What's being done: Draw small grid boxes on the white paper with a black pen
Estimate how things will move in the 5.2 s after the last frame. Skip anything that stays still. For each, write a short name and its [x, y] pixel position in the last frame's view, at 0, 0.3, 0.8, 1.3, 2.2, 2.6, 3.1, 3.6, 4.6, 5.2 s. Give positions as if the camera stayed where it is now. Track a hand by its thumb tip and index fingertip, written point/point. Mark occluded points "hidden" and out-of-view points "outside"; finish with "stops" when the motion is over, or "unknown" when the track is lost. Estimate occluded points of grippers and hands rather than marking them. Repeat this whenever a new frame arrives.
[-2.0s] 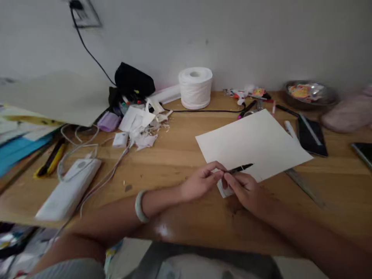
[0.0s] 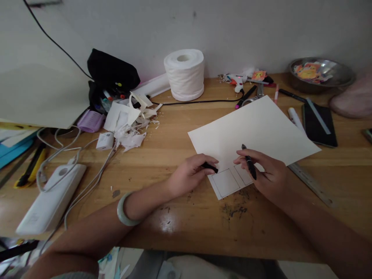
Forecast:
black dual-tip pen: [249, 163] [258, 163] [258, 184] [257, 188] [255, 196] [255, 195] [249, 205] [235, 204] [234, 202] [237, 195]
black pen cap: [210, 167] [214, 170] [214, 171] [216, 176] stops
left hand: [215, 171]/[218, 165] [218, 165]/[218, 170] [217, 175]/[219, 171] [217, 178]/[224, 174] [211, 174]/[223, 173] [212, 174]/[222, 173] [207, 174]/[222, 174] stops
right hand: [244, 163]/[236, 153] [243, 167]/[237, 161] [242, 184]/[238, 186] [241, 188]/[236, 187] [240, 191]/[233, 193] [240, 191]/[234, 192] [235, 197]/[225, 198] [227, 201]/[219, 195] [227, 198]/[220, 196] [230, 191]/[222, 190]

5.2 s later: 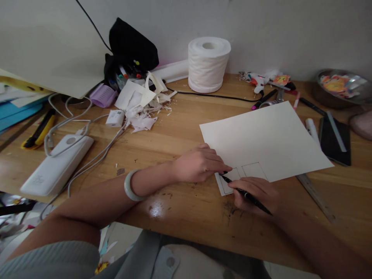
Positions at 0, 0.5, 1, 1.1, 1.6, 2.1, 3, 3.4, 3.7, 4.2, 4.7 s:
black dual-tip pen: [246, 195] [252, 176] [253, 171] [253, 170] [255, 168] [252, 164] [255, 157] [222, 139] [218, 141] [215, 143] [216, 144]
right hand: [238, 190]/[231, 187] [242, 178]/[236, 177] [242, 174]/[237, 173] [241, 174]/[237, 173] [243, 171]/[238, 171] [243, 166]/[237, 167] [247, 158]/[241, 161] [218, 140]/[218, 150] [213, 145]/[220, 155] [211, 147]/[214, 157] [211, 146]/[219, 154]

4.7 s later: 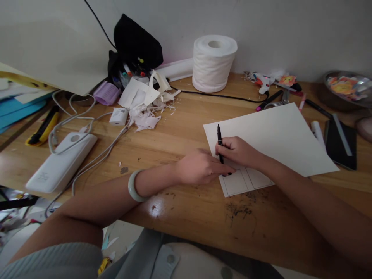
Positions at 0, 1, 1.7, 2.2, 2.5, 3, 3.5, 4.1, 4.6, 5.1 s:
black dual-tip pen: [220, 145] [219, 145] [218, 146] [220, 144] [220, 145] [267, 133] [274, 155] [272, 158] stops
left hand: [221, 172]/[233, 173] [220, 172]/[234, 173] [220, 172]/[233, 172] [219, 172]/[233, 172] [220, 172]/[233, 172] [221, 171]/[234, 171] [229, 173]/[238, 170] stops
right hand: [216, 147]/[223, 155] [214, 149]/[221, 157] [213, 151]/[220, 158] [215, 148]/[222, 155] [215, 149]/[224, 156] [260, 131]/[259, 139] [268, 151]/[262, 159] [264, 155]/[258, 163] stops

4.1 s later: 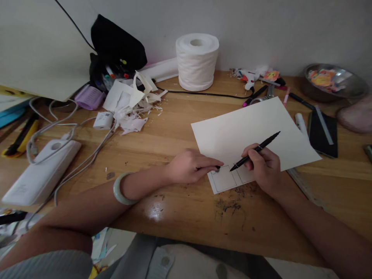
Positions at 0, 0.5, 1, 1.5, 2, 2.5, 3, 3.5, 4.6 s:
black dual-tip pen: [255, 151] [254, 152] [254, 152] [253, 157] [254, 162] [248, 194] [239, 197] [234, 199] [239, 194]
right hand: [248, 150]/[244, 158] [248, 151]/[243, 159] [248, 151]/[243, 160] [245, 157]/[240, 164] [246, 163]/[241, 170] [235, 187]/[231, 190] [228, 190]/[224, 189] [223, 192]/[221, 190] [230, 187]/[225, 187]

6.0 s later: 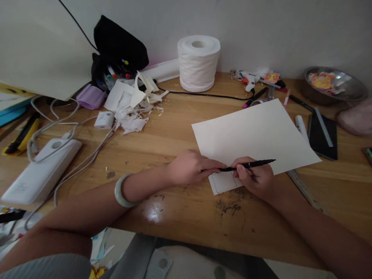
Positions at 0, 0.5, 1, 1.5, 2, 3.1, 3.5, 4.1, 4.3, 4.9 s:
black dual-tip pen: [248, 165] [248, 164] [249, 160] [211, 140] [205, 142] [206, 141] [210, 140] [264, 148] stops
right hand: [236, 168]/[232, 170] [236, 168]/[231, 168] [238, 162]/[233, 164] [207, 144]/[209, 151] [201, 149]/[208, 155] [203, 148]/[214, 151] [206, 147]/[213, 151] [257, 146]/[251, 153] [257, 142]/[251, 149] [256, 143]/[250, 149]

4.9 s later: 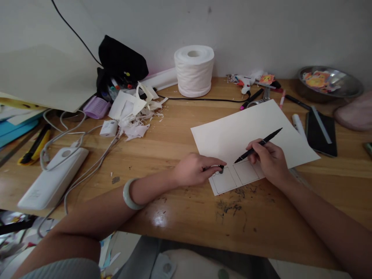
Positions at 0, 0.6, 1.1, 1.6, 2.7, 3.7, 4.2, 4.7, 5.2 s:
black dual-tip pen: [258, 146] [257, 148] [267, 166] [242, 195] [254, 168] [250, 163] [250, 165] [246, 143] [215, 144]
right hand: [252, 143]/[247, 149] [251, 145]/[246, 152] [253, 167]/[247, 168] [233, 189]/[228, 188] [243, 170]/[238, 171] [241, 166]/[235, 167] [240, 168]/[234, 170] [238, 143]/[236, 151] [212, 148]/[213, 155]

